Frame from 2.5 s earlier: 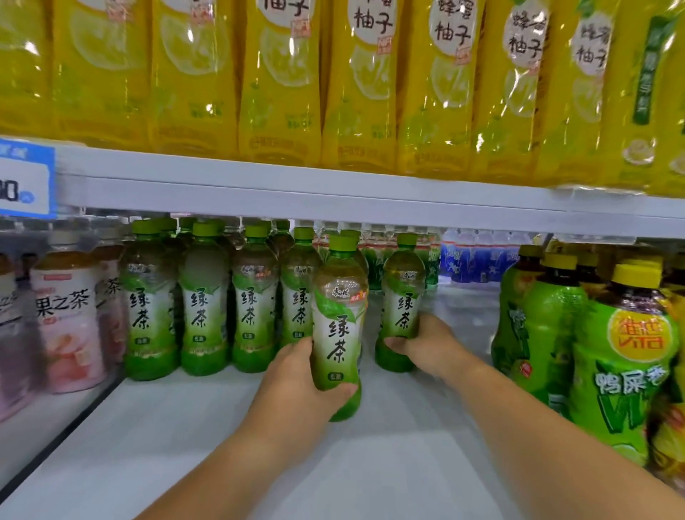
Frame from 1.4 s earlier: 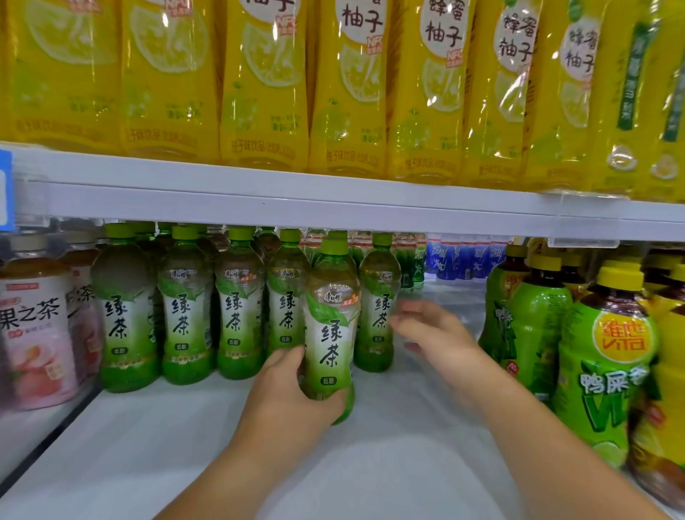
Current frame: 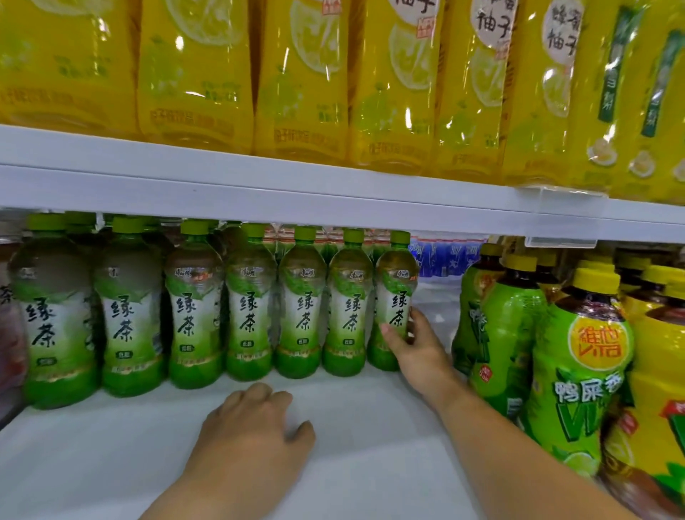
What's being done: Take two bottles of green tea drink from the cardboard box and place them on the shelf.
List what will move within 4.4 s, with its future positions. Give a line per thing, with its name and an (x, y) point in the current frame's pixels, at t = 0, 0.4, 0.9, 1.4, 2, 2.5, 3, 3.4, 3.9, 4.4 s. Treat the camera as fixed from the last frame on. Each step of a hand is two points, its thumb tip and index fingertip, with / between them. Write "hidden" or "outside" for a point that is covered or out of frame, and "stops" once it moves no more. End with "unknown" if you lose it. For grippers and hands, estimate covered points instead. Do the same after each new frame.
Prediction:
green tea bottle: (394, 302) (392, 302) (393, 300) (391, 342) stops
left hand: (311, 407)/(295, 380) (312, 415)/(296, 393) (309, 417)/(294, 397) (334, 477)/(290, 456) unknown
right hand: (382, 322)/(392, 305) (381, 326)/(389, 306) (378, 340)/(390, 340) (417, 426)/(419, 428) unknown

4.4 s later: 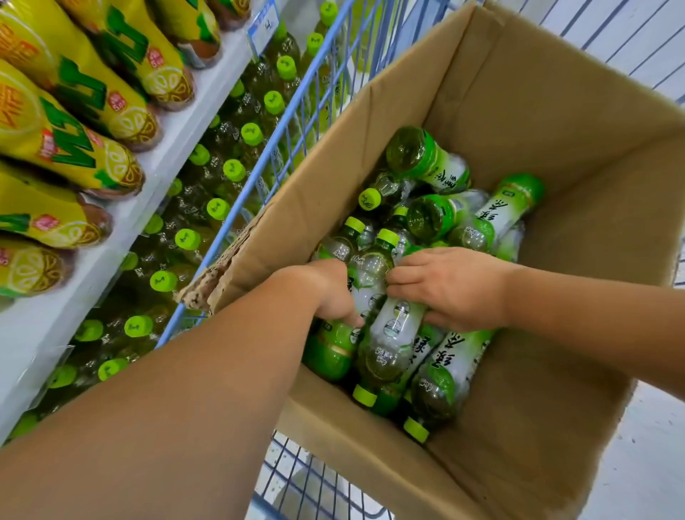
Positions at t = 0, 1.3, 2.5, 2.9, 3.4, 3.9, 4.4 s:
green tea bottle: (356, 303) (364, 249) hidden hidden hidden outside outside
green tea bottle: (394, 325) (477, 249) hidden hidden hidden outside outside
left hand: (366, 324)/(338, 291) (384, 257)/(346, 249) unknown
right hand: (428, 322)/(382, 290) (441, 254)/(440, 244) unknown

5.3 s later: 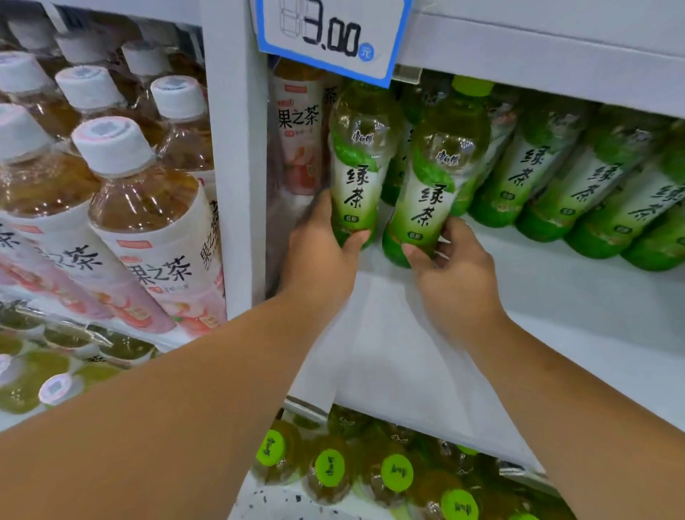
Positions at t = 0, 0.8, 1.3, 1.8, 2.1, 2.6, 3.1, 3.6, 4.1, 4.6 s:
green tea bottle: (437, 177) (416, 161) (421, 161) (418, 169) (413, 188) (413, 188) (413, 188) (413, 188) hidden hidden
left hand: (364, 229)/(344, 193) (353, 210)/(338, 188) (358, 211)/(338, 199) (350, 219)/(335, 199) (354, 226)/(350, 216) (341, 351)/(330, 326) unknown
right hand: (404, 246)/(418, 220) (396, 218)/(411, 199) (400, 222)/(410, 201) (399, 224)/(410, 203) (407, 238)/(416, 224) (505, 396)/(489, 376) unknown

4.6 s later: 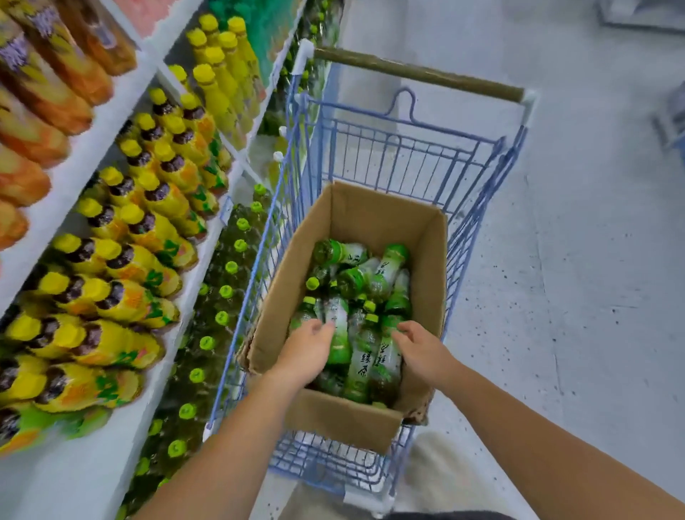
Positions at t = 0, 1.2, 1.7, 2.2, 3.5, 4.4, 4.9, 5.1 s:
green tea bottle: (362, 359) (357, 344) (337, 320) (333, 295) (286, 342) outside outside outside
green tea bottle: (386, 362) (382, 356) (379, 361) (375, 308) (345, 301) outside outside outside
left hand: (331, 318)/(329, 325) (363, 349)/(350, 318) (341, 317)/(325, 298) (342, 294)/(321, 277) (306, 331)/(293, 312) outside outside outside
right hand: (392, 329)/(397, 324) (396, 333)/(385, 328) (393, 346)/(375, 348) (403, 312)/(381, 301) (335, 311)/(332, 292) outside outside outside

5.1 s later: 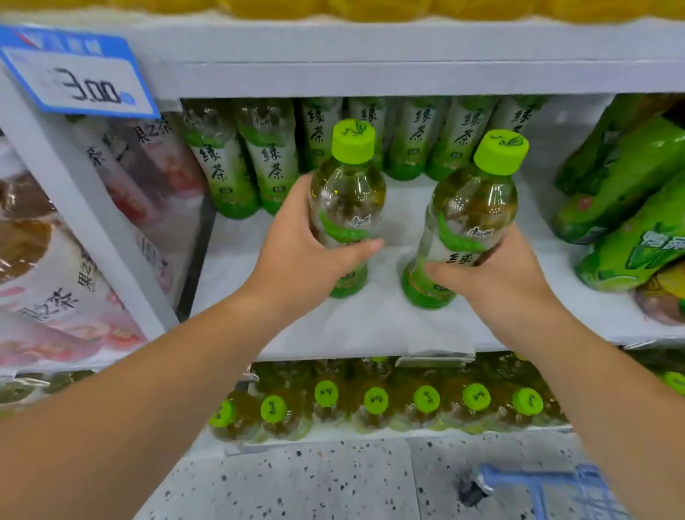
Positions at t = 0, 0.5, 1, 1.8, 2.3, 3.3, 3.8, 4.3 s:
green tea bottle: (346, 211) (342, 206) (336, 162) (328, 154) (326, 154) (322, 158) (317, 161) (317, 161)
green tea bottle: (463, 223) (454, 218) (403, 163) (382, 154) (379, 155) (376, 161) stops
left hand: (379, 241)/(347, 186) (366, 275)/(337, 242) (350, 215)/(323, 207) (340, 198)/(311, 183) (336, 194)/(313, 180) (331, 202)/(319, 204) (313, 255)/(314, 254) outside/(442, 420)
right hand: (418, 270)/(436, 221) (410, 287)/(431, 254) (378, 216)/(398, 194) (367, 202)/(376, 178) (366, 201)/(375, 176) (368, 201)/(380, 190) (408, 275)/(408, 268) outside

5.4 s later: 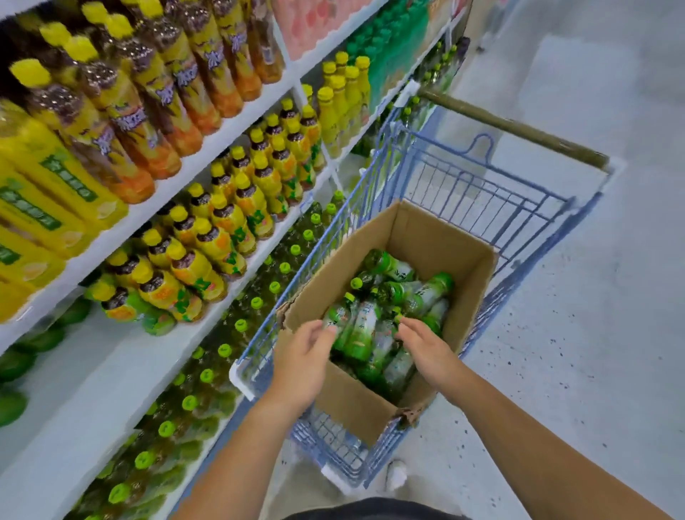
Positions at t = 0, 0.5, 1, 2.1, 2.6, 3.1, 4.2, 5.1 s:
green tea bottle: (334, 322) (334, 322) (334, 322) (347, 322) (356, 297) (357, 294) (275, 322) outside
green tea bottle: (427, 295) (427, 295) (427, 295) (419, 303) (410, 292) (401, 302) (359, 302) (70, 484)
left hand: (331, 323)/(329, 318) (356, 289)/(348, 291) (348, 324)/(331, 322) (358, 326)/(349, 302) (367, 302)/(358, 277) (370, 293)/(358, 272) (301, 334)/(260, 284) outside
right hand: (399, 321)/(398, 315) (418, 318)/(423, 319) (412, 301)/(422, 298) (424, 304)/(417, 287) (403, 293)/(401, 300) (391, 307)/(391, 303) (334, 319)/(344, 298) outside/(45, 487)

